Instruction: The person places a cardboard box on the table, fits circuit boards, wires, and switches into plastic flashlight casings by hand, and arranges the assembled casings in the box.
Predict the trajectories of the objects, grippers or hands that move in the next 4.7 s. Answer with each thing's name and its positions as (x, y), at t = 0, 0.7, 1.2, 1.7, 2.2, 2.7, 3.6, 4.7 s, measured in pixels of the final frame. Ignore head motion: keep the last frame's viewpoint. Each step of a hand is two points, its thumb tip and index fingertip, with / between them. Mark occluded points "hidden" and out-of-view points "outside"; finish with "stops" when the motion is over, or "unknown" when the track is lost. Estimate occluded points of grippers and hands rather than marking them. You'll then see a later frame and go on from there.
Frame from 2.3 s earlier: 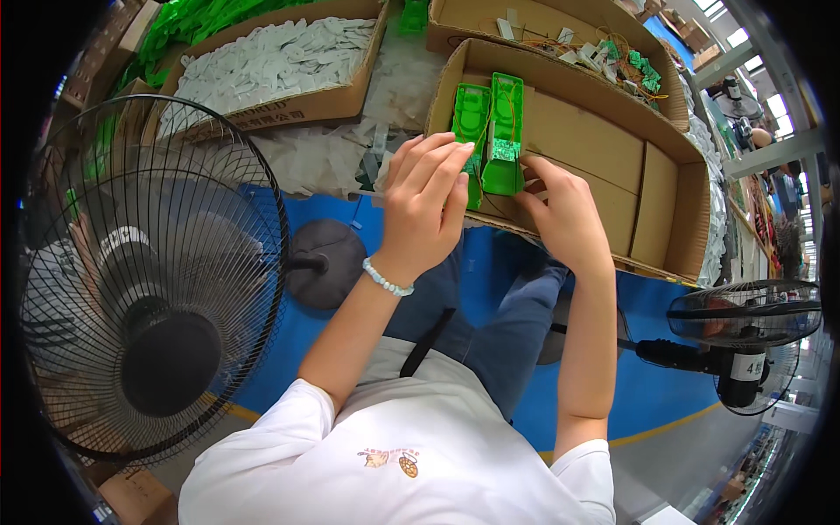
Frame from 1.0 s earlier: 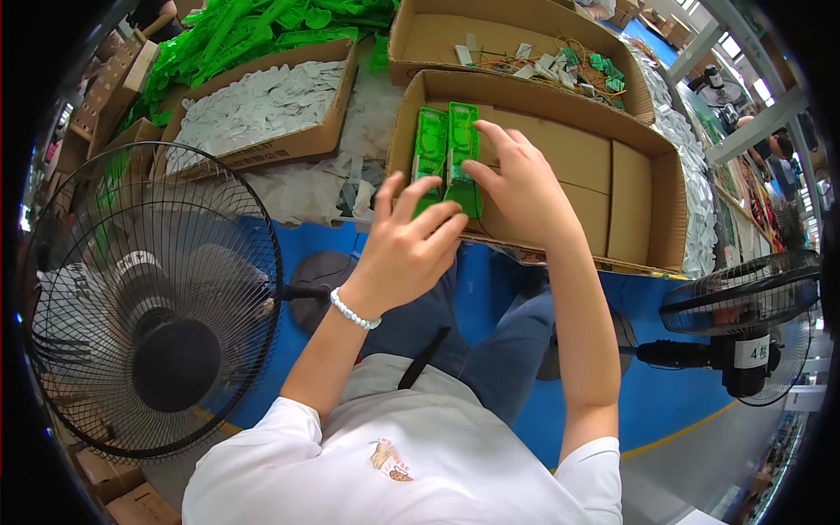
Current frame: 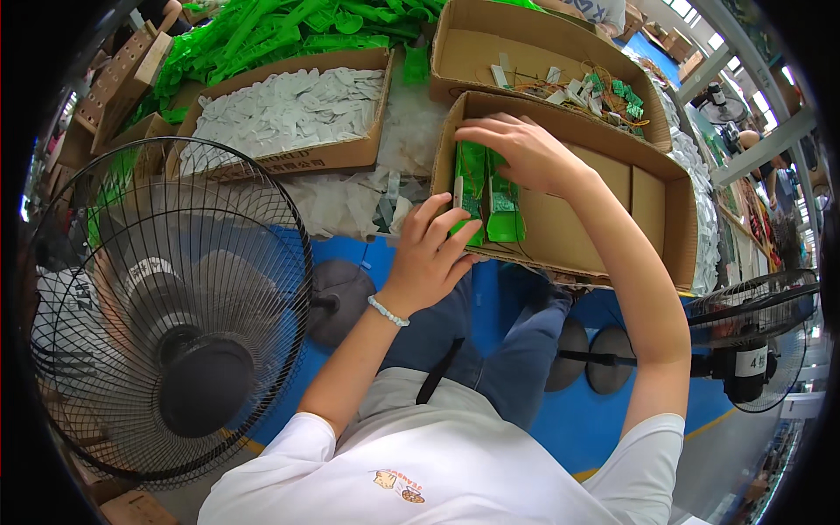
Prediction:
green flashlight casing with fitted board: (504, 197) (540, 197) (470, 186) (472, 180) stops
green flashlight casing with fitted board: (470, 189) (564, 184) (500, 189) (512, 191) stops
left hand: (470, 257)/(476, 222) (471, 251)/(471, 210) (464, 255)/(473, 220) (493, 263)/(510, 216) (499, 264)/(506, 212) (485, 264)/(494, 213) (473, 264)/(478, 216) (497, 263)/(498, 217)
right hand: (505, 159)/(463, 136) (555, 205)/(573, 187) (495, 187)/(511, 195) (528, 190)/(534, 191) (609, 57)/(610, 52) (673, 87)/(672, 91) (614, 92)/(612, 77) (601, 110)/(589, 89)

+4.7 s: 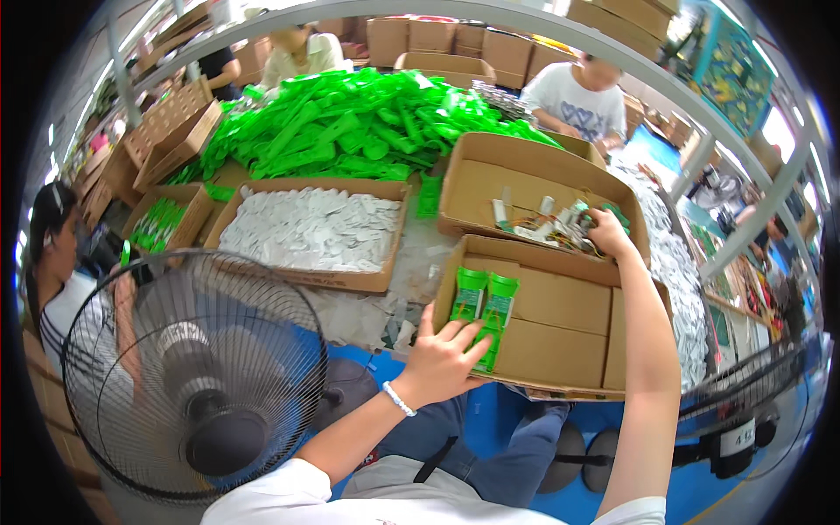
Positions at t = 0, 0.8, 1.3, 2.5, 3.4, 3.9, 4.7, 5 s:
small circuit board with wires: (587, 220) (607, 219) (618, 197) (553, 213) (546, 210) (535, 198) (506, 171) (492, 166)
left hand: (486, 379)/(489, 342) (496, 376)/(495, 342) (483, 383)/(485, 345) (548, 216)/(552, 205) (538, 209)/(542, 207) (526, 196)/(529, 190) (499, 173)/(496, 171) (482, 167)/(478, 164)
right hand: (595, 233)/(586, 213) (606, 211)/(609, 206) (620, 189)/(626, 179) (561, 214)/(560, 210) (560, 220)/(561, 216) (567, 221)/(569, 220) (591, 214)/(587, 208) (598, 214)/(593, 207)

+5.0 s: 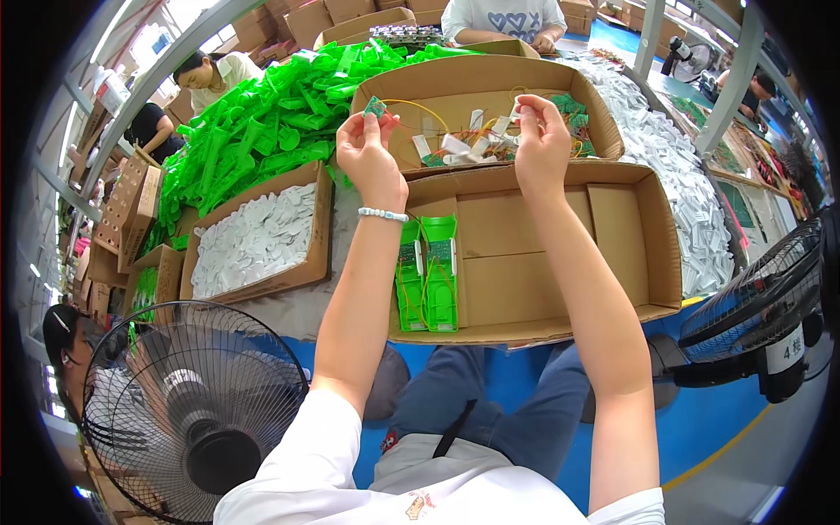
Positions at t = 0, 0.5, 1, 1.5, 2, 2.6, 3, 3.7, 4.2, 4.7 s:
small circuit board with wires: (375, 108) (442, 108) (466, 124) (474, 122) (473, 129) (470, 132) (459, 137) (460, 131) (480, 113) (485, 118)
green plastic flashlight casing: hidden hidden hidden hidden hidden hidden (345, 86) (357, 46) (484, 89) (481, 97)
left hand: (369, 114)/(366, 113) (423, 114)/(422, 102) (454, 126)/(452, 114) (435, 120)/(427, 102) (286, 189)/(279, 185) (324, 99)/(314, 90) (359, 97)/(350, 93) (341, 48)/(329, 51) (428, 82)/(430, 102) (457, 107)/(473, 103)
right hand: (524, 107)/(517, 101) (479, 123)/(480, 103) (483, 128)/(481, 118) (491, 120)/(487, 118) (480, 124)/(480, 121) (481, 128)/(482, 127) (476, 133)/(476, 133) (476, 127)/(475, 127) (494, 113)/(490, 109) (499, 112)/(495, 105)

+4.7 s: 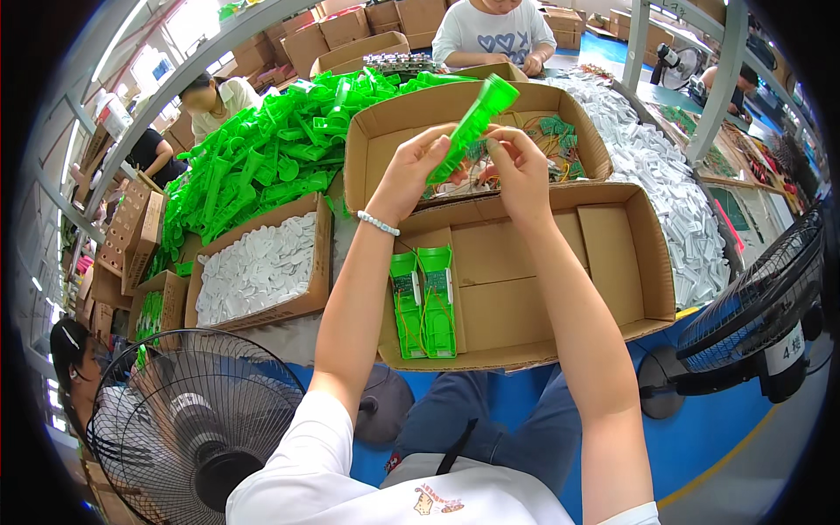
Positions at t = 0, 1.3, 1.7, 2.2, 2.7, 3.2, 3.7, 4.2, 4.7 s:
small circuit board with wires: (478, 148) (480, 139) (477, 140) (452, 164) stops
green plastic flashlight casing: (472, 127) (456, 126) (398, 114) (446, 130) (463, 132) (467, 136) (459, 132) (460, 133) (465, 140)
left hand: (449, 139)/(465, 133) (444, 143)/(437, 100) (382, 114)/(408, 94) (424, 122)/(439, 104) (443, 145)/(444, 111) (445, 151)/(443, 114) (439, 148)/(439, 113) (439, 149)/(443, 114) (443, 150)/(453, 118)
right hand: (490, 142)/(486, 135) (496, 142)/(495, 141) (492, 142)/(488, 140) (468, 159)/(467, 154) (475, 158)/(474, 155) (475, 157)/(477, 153) (472, 158)/(477, 146) (470, 159)/(468, 144) (473, 161)/(472, 150)

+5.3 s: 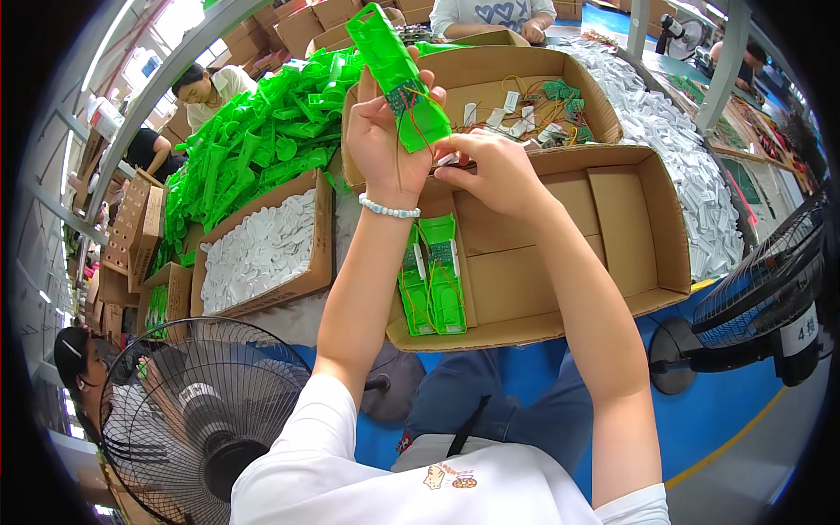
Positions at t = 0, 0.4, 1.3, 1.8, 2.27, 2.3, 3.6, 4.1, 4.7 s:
small circuit board with wires: (406, 97) (421, 100) (477, 157) (486, 166) (496, 164) (491, 165) (487, 157) (491, 160) hidden
green plastic flashlight casing: (398, 77) (409, 86) (496, 133) (504, 139) (506, 136) (502, 137) (496, 127) (502, 129) (519, 121)
left hand: (377, 99)/(380, 48) (401, 96)/(398, 58) (491, 130)/(500, 104) (494, 131)/(509, 106) (485, 122)/(517, 98) (480, 120)/(515, 98) (479, 109)/(486, 99) (493, 113)/(496, 101) (512, 124)/(516, 118)
right hand: (446, 171)/(445, 144) (490, 116)/(492, 105) (555, 91)/(556, 77) (550, 91)/(546, 70) (559, 93)/(562, 62) (555, 92)/(559, 63) (519, 105)/(499, 95) (509, 109)/(506, 95) (561, 72)/(567, 46)

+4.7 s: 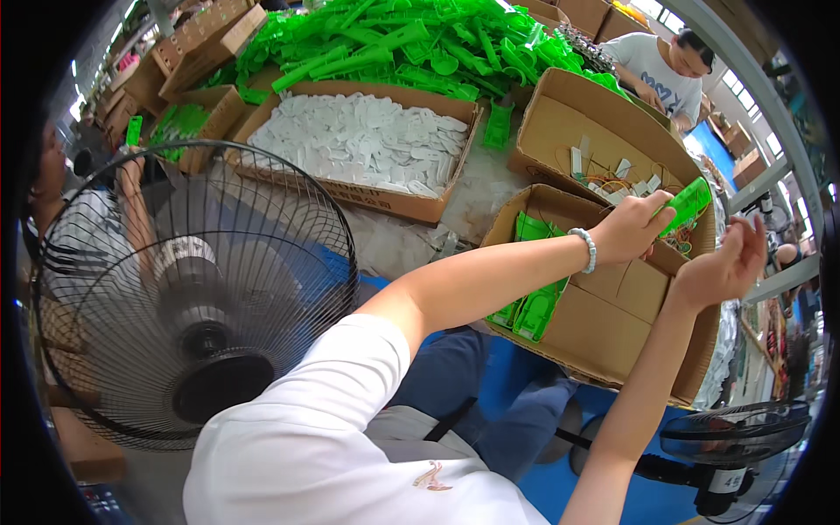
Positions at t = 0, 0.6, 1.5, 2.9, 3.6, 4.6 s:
green plastic flashlight casing: (675, 214) (681, 237) (642, 155) (653, 182) (658, 189) (647, 180)
white oval switch piece: hidden (424, 143) (698, 181) (659, 197) (659, 206) (656, 195)
left hand: (672, 214)/(671, 208) (678, 254)/(681, 228) (646, 141)/(655, 147) (661, 162)/(667, 159) (664, 175)/(666, 157) (653, 160)/(662, 171)
right hand: (734, 220)/(746, 208) (438, 157)/(437, 152) (692, 186)/(708, 169) (662, 199)/(666, 189) (673, 199)/(664, 198) (658, 205)/(657, 192)

